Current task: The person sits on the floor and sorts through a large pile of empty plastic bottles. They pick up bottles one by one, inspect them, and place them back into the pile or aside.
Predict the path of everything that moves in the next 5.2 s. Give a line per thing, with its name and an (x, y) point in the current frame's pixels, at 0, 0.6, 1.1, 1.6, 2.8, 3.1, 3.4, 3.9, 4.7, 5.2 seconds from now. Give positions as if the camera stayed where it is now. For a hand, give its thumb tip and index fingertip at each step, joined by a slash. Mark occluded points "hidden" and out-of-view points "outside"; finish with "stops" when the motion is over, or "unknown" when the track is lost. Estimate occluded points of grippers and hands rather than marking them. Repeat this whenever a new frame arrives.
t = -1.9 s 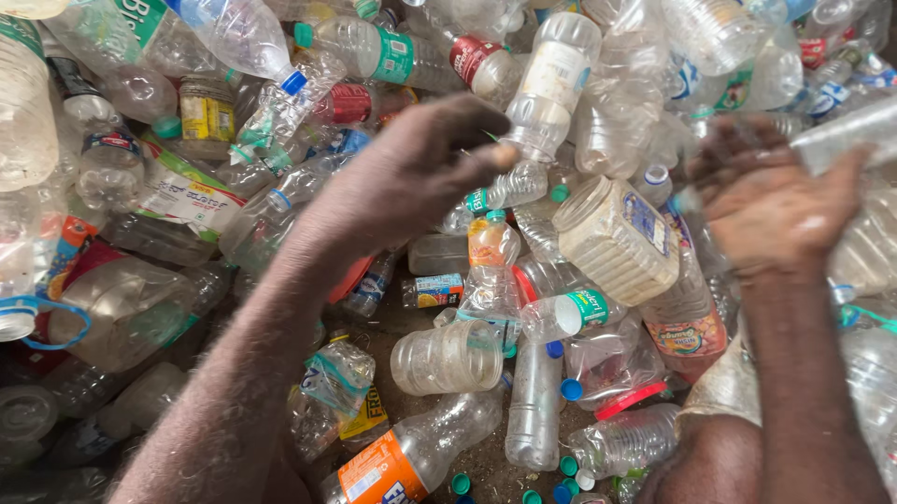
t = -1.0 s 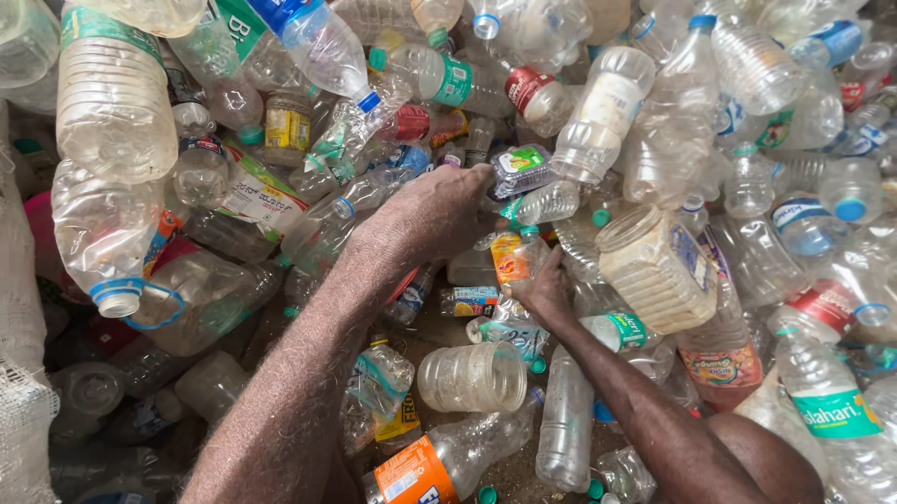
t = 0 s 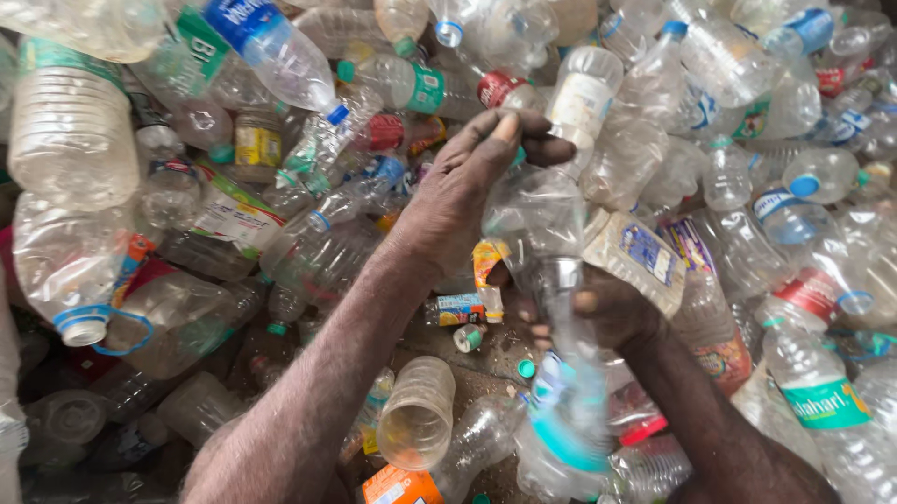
crushed clear bottle with turquoise label: (558, 336) (751, 157) (814, 270) stops
Minute Maid bottle with orange and blue label: (460, 308) (460, 314) (460, 317) hidden (570, 192) (571, 206) (545, 237) (506, 234) (580, 170) (710, 246)
white bottle cap: hidden hidden hidden hidden hidden hidden (488, 176) (481, 170) (472, 163) (523, 350)
left hand: (507, 134)/(540, 129) (615, 219)/(597, 159) (494, 275)/(486, 251) (461, 281)/(449, 260) (492, 150)/(488, 100) (482, 135)/(485, 152) (559, 182)/(547, 166) (483, 122)/(491, 132) (464, 97)/(508, 102) (471, 88)/(510, 106)
right hand: (584, 295)/(508, 272) (748, 177)/(795, 143) (482, 328)/(473, 317) (476, 373)/(460, 318) (659, 186)/(622, 209) (665, 197)/(626, 210) (584, 217)/(546, 277) (564, 232)/(523, 271) (604, 204)/(651, 158) (504, 267)/(498, 247)

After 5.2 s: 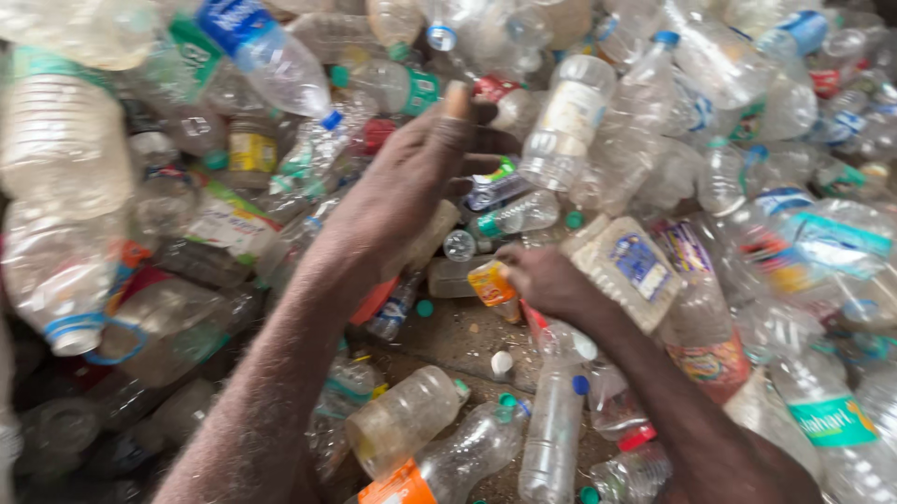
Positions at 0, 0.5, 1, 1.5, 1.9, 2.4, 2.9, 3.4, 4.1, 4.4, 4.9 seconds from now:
small bottle with lime green label: hidden hidden (542, 220) (558, 220) (574, 226) (533, 219) (544, 228) (604, 198) (595, 196) (603, 199) (606, 192)
left hand: (460, 95)/(503, 110) (461, 176)/(440, 146) (491, 225)/(487, 211) (518, 174)/(503, 165) (503, 160)/(507, 214) (499, 153)/(480, 211) (538, 165)/(509, 176) (533, 191)/(521, 203) (579, 204)/(554, 230) (587, 206)/(553, 189) (560, 166)/(538, 234)
right hand: (506, 269)/(499, 249) (447, 222)/(456, 202) (594, 178)/(561, 205) (641, 208)/(595, 239) (631, 232)/(659, 201) (575, 281)/(570, 266) (556, 283)/(563, 221) (623, 219)/(653, 164) (632, 209)/(674, 151) (624, 220)/(666, 158) (615, 212)/(659, 158)

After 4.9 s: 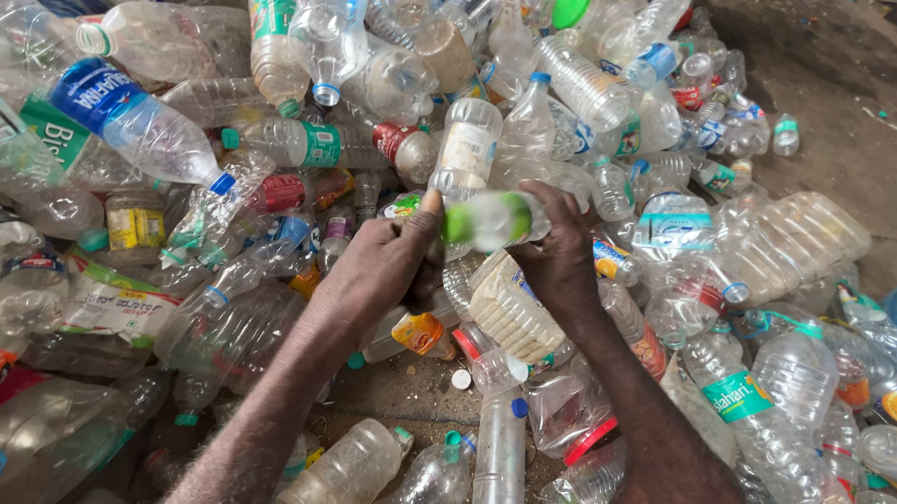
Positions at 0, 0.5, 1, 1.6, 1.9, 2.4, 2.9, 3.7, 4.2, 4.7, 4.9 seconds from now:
small bottle with lime green label: (496, 220) (501, 221) (709, 176) hidden hidden hidden hidden hidden hidden hidden hidden
lime green bottle cap: (451, 223) (454, 226) (434, 446) stops
ribbed water bottle with teal label: hidden hidden hidden (419, 262) (417, 275) (463, 242) (427, 236) hidden hidden hidden hidden
left hand: (435, 204)/(431, 267) (471, 239)/(439, 226) (442, 238)/(422, 187) (342, 315)/(317, 283) (323, 290)/(307, 279) (368, 205)/(363, 210) (292, 159)/(312, 186) (338, 195)/(369, 167) (371, 253)/(350, 230) (305, 285)/(286, 268) (304, 299)/(290, 271)
right hand: (504, 236)/(528, 185) (510, 241)/(529, 186) (545, 207)/(528, 200) (454, 269)/(438, 236) (437, 273)/(446, 243) (524, 207)/(496, 239) (521, 233)/(492, 242) (627, 192)/(574, 175) (364, 310)/(362, 278) (355, 301)/(356, 280) (352, 288)/(351, 255)

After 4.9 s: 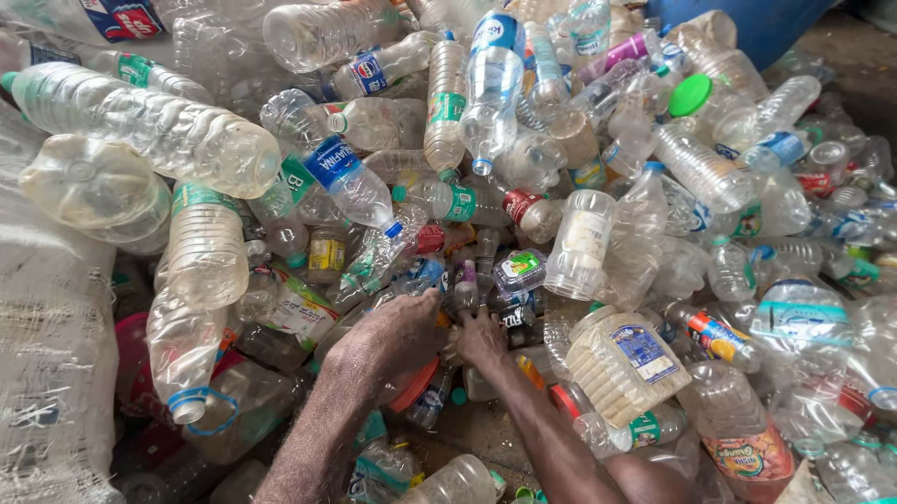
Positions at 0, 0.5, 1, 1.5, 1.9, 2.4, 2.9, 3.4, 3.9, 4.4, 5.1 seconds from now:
small bottle with purple label: (467, 283) (521, 300) (576, 325) (592, 307) (592, 369) (539, 348) (577, 301) (596, 307) (589, 323) (618, 278) hidden
left hand: (437, 333)/(427, 308) (521, 309)/(513, 282) (553, 239)/(559, 230) (548, 227)/(554, 232) (553, 275)/(562, 270) (514, 260)/(516, 263) (521, 247)/(526, 251) (556, 265)/(525, 291) (555, 295)/(517, 285) (539, 274)/(546, 337) (332, 194)/(358, 207)
right hand: (455, 333)/(459, 303) (545, 278)/(521, 292) (574, 351)/(527, 330) (558, 352)/(558, 319) (584, 387)/(535, 391) (517, 389)/(503, 374) (588, 317)/(597, 289) (602, 326)/(607, 283) (582, 362)/(585, 305) (640, 283)/(661, 255) (450, 389)/(457, 396)

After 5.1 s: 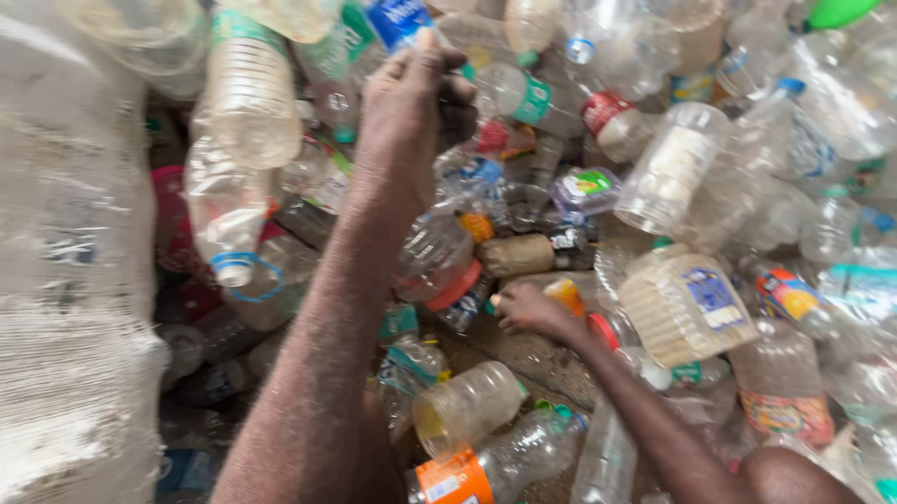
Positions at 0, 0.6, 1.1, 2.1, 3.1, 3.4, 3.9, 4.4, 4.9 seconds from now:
small bottle with blue label: (462, 308) (470, 322) (603, 326) (805, 278) hidden hidden hidden hidden hidden
Fizz bottle with black label: (540, 253) (540, 253) (540, 253) hidden hidden (571, 280) (603, 338) (701, 324) (739, 356)
left hand: (429, 35)/(457, 61) (577, 109)/(554, 117) (579, 220)/(572, 215) (748, 217)/(717, 208) (626, 80)/(598, 62) (630, 95)/(600, 75) (624, 216)/(631, 200) (667, 307)/(671, 277) (803, 263)/(811, 272)
right hand: (496, 298)/(500, 305) (472, 305)/(472, 296) (641, 378)/(604, 307) (776, 309)/(828, 265) (570, 264)/(577, 218) (559, 308)/(563, 270) (642, 368)/(614, 320) (734, 361)/(684, 303) (772, 375)/(683, 343)

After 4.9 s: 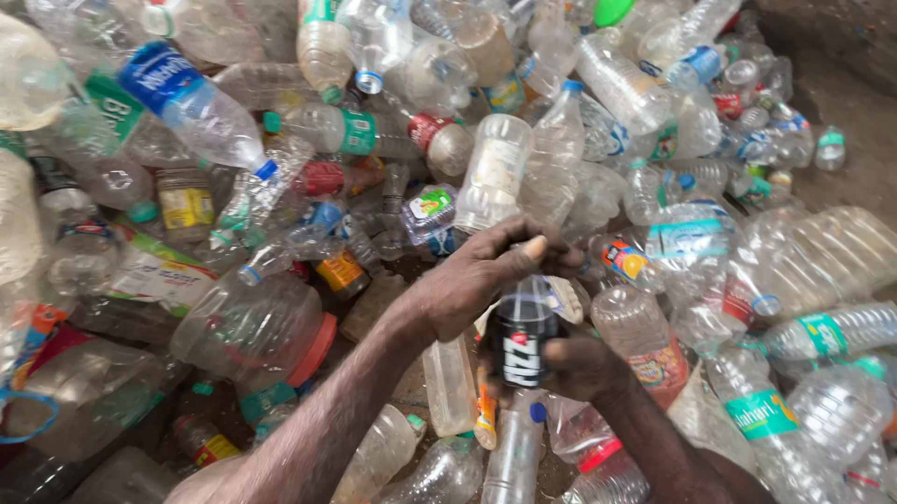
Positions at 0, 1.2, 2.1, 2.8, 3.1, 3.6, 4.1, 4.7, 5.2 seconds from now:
Fizz bottle with black label: (524, 340) (505, 353) (516, 292) (514, 259) (525, 266) (555, 266) hidden hidden hidden
slim clear square-sided bottle: (450, 382) (450, 382) (450, 382) (450, 382) (450, 382) (450, 382) (450, 382) (436, 367) hidden
left hand: (543, 244)/(563, 246) (517, 252)/(541, 252) (497, 266)/(492, 253) (449, 221)/(442, 220) (452, 218)/(444, 277) (479, 227)/(469, 286) (426, 181)/(420, 171) (399, 168)/(376, 154) (377, 240)/(367, 228)
right hand: (557, 348)/(498, 337) (519, 361)/(472, 354) (491, 324)/(519, 265) (533, 291)/(537, 245) (538, 305)/(554, 257) (584, 293)/(586, 243) (658, 261)/(621, 250) (430, 375)/(466, 325) (587, 246)/(609, 202)

